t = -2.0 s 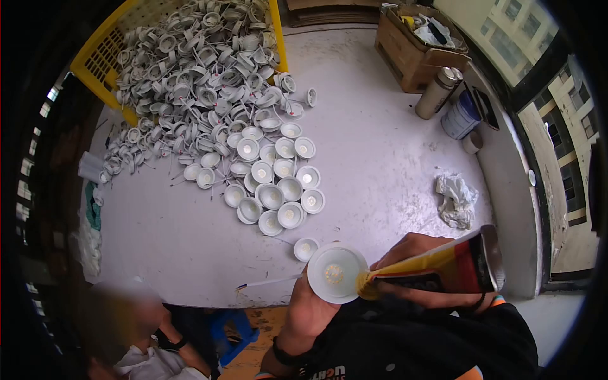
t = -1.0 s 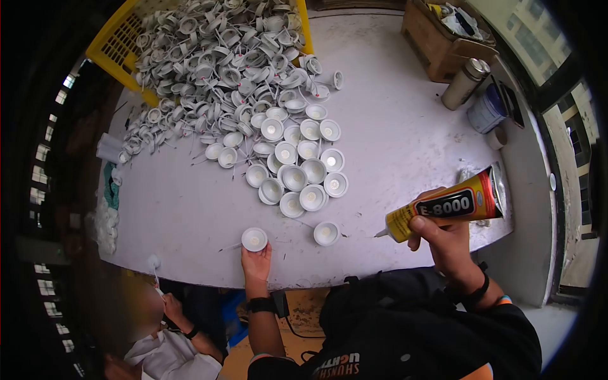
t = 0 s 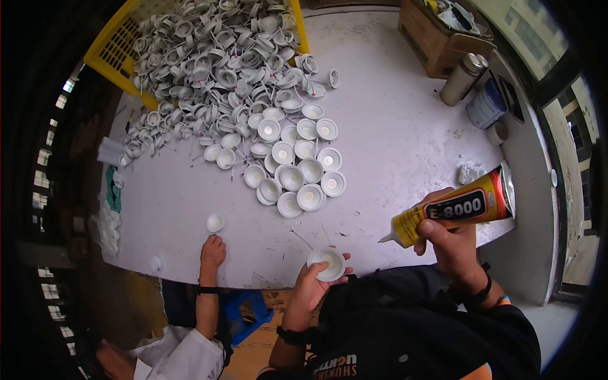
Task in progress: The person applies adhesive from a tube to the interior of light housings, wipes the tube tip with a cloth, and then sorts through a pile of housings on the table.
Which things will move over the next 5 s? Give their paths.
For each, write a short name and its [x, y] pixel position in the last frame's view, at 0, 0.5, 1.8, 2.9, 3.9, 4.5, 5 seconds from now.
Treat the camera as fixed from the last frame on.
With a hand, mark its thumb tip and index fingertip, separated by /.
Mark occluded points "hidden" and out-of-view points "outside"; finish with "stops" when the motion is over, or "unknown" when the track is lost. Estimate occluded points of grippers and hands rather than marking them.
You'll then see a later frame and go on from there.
yellow E-8000 adhesive tube: [454, 208] [464, 249] [443, 275] [435, 210] [422, 182] [428, 189] [444, 209]
white round light housing: [326, 264] [346, 302] [340, 281] [284, 245] [208, 246] stops
white round light housing: [270, 190] [270, 190] [270, 190] [270, 190] [270, 192] [264, 197] [287, 245]
left hand: [326, 262]/[334, 248] [329, 263]/[367, 239] [316, 269]/[356, 243] [263, 245]/[284, 232] [265, 191]/[257, 183] [257, 195]/[251, 194] [288, 247]/[290, 228]
right hand: [424, 224]/[425, 207] [417, 263]/[427, 230] [395, 267]/[404, 247] [402, 227]/[406, 209] [394, 198]/[396, 186] [402, 201]/[404, 190] [416, 222]/[417, 205]

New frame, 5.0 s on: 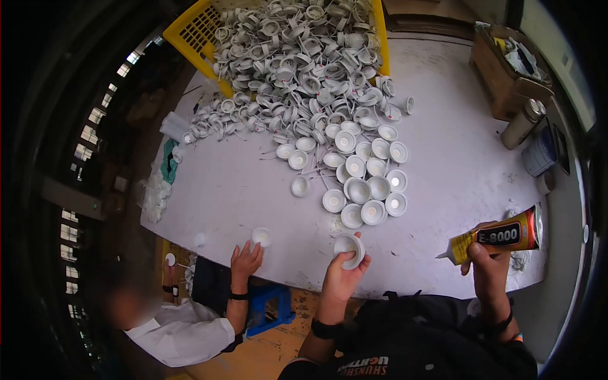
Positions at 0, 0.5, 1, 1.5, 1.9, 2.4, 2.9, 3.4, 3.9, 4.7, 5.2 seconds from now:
yellow E-8000 adhesive tube: [496, 237] [509, 259] [502, 269] [494, 280] [492, 290] [481, 275] [483, 234] [478, 213] [478, 189] [491, 220] [509, 255]
white round light housing: [348, 251] [424, 270] [435, 278] [435, 278] [423, 275] [419, 270] [340, 246] [267, 225] [262, 220] stops
white round light housing: [300, 186] [300, 186] [300, 186] [300, 186] [300, 186] [300, 186] [300, 186] [300, 186] [298, 185] [325, 242] [418, 263]
left hand: [350, 252]/[355, 236] [394, 259]/[420, 243] [403, 270]/[431, 257] [403, 271]/[433, 258] [392, 268]/[419, 254] [386, 262]/[417, 251] [320, 242]/[345, 235] [255, 229]/[266, 225] [296, 187]/[286, 185] [320, 241]/[331, 231] [390, 250]/[421, 238]
right hand: [473, 244]/[475, 231] [476, 266]/[484, 244] [462, 272]/[475, 250] [456, 278]/[465, 258] [461, 278]/[470, 261] [439, 284]/[440, 260] [454, 244]/[460, 229] [456, 219]/[459, 213] [457, 194]/[461, 192] [467, 229]/[471, 217] [472, 260]/[477, 240]

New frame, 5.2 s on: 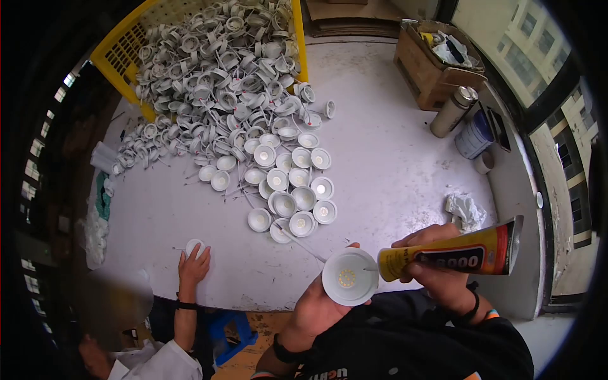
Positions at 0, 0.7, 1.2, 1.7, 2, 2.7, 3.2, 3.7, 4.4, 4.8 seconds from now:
yellow E-8000 adhesive tube: [451, 256] [439, 272] [437, 291] [417, 262] [413, 235] [409, 185] [383, 167] [393, 178] [447, 227] [447, 257]
white round light housing: [350, 276] [366, 290] [348, 283] [351, 276] [331, 272] [195, 246] [196, 246] [196, 246] hidden hidden
white round light housing: [220, 180] [220, 180] [220, 180] [220, 180] [220, 180] [220, 180] [222, 182] [216, 211] [309, 271] [358, 291]
left hand: [316, 268]/[350, 248] [335, 288]/[365, 262] [320, 285]/[348, 258] [321, 276]/[350, 250] [296, 267]/[328, 249] [186, 240]/[183, 244] [224, 187]/[220, 191] [220, 215]/[223, 214] [285, 261]/[313, 240] [329, 284]/[360, 262]
right hand: [406, 268]/[410, 245] [396, 281]/[397, 258] [392, 285]/[402, 265] [370, 274]/[376, 251] [373, 249]/[380, 228] [386, 191]/[394, 185] [365, 174]/[373, 170] [371, 186]/[376, 181] [419, 239]/[423, 223] [404, 273]/[411, 247]

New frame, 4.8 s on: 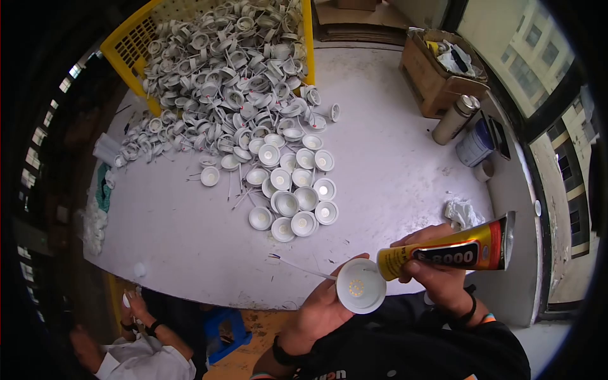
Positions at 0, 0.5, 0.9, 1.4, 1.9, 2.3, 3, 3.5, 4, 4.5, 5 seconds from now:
yellow E-8000 adhesive tube: [448, 252] [441, 264] [436, 268] [433, 282] [413, 263] [413, 233] [398, 190] [377, 164] [393, 180] [447, 234] [448, 259]
white round light housing: [361, 286] [366, 286] [368, 284] [349, 278] [349, 275] [323, 266] [188, 238] [183, 233] [183, 233] hidden hidden
white round light housing: [210, 176] [210, 176] [210, 176] [210, 176] [210, 176] [210, 176] [210, 176] [210, 176] [213, 197] [337, 251] [373, 279]
left hand: [332, 279]/[363, 259] [334, 279]/[368, 262] [336, 277]/[369, 261] [320, 277]/[346, 254] [317, 272]/[349, 249] [289, 258]/[321, 242] [183, 240]/[184, 247] [211, 179]/[206, 187] [216, 203]/[223, 197] [306, 246]/[338, 231] [338, 272]/[371, 257]
right hand: [407, 267]/[414, 242] [395, 274]/[406, 251] [395, 277]/[395, 255] [396, 278]/[404, 259] [364, 280]/[366, 259] [373, 248]/[379, 229] [372, 200]/[378, 194] [356, 171]/[363, 172] [369, 187]/[376, 183] [410, 242]/[415, 222] [403, 272]/[415, 246]

